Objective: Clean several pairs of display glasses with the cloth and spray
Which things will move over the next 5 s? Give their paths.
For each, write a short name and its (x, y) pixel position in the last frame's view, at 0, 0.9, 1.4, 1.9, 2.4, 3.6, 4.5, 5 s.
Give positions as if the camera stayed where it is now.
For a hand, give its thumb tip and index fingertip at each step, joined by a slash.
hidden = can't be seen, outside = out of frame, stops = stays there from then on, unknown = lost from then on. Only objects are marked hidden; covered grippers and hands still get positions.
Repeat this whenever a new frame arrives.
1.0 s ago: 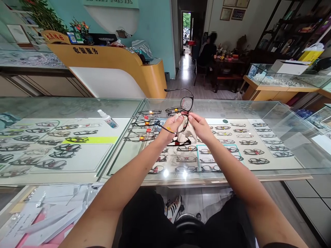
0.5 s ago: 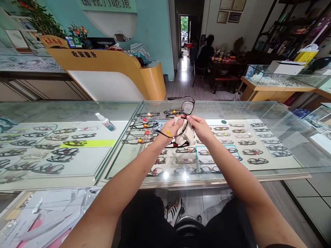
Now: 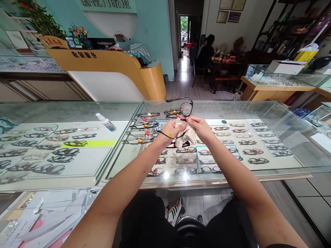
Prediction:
black-framed glasses: (185, 118) (195, 109) (192, 114) (187, 120) (183, 125) stops
cream cleaning cloth: (185, 134) (187, 132) (176, 119) (171, 114) (175, 112) (176, 117) stops
left hand: (188, 124)/(187, 123) (187, 120)/(187, 126) (176, 117)/(177, 114) (170, 109)/(171, 107) (174, 116)/(173, 103) (180, 116)/(180, 119) (182, 118)/(178, 122) (183, 122)/(180, 122)
right hand: (186, 118)/(182, 120) (197, 108)/(194, 110) (194, 112)/(191, 116) (188, 118)/(186, 123) (184, 122)/(182, 126) (183, 124)/(182, 129) stops

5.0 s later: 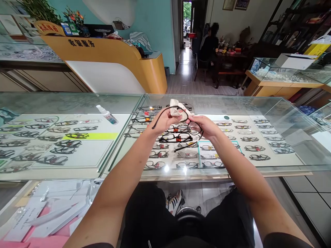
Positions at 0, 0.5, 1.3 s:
black-framed glasses: (187, 121) (186, 120) (196, 115)
left hand: (187, 116)/(184, 116) (188, 115)/(183, 113) (175, 105)/(181, 112)
right hand: (186, 118)/(186, 123) (187, 116)/(187, 121) (210, 120)/(207, 123)

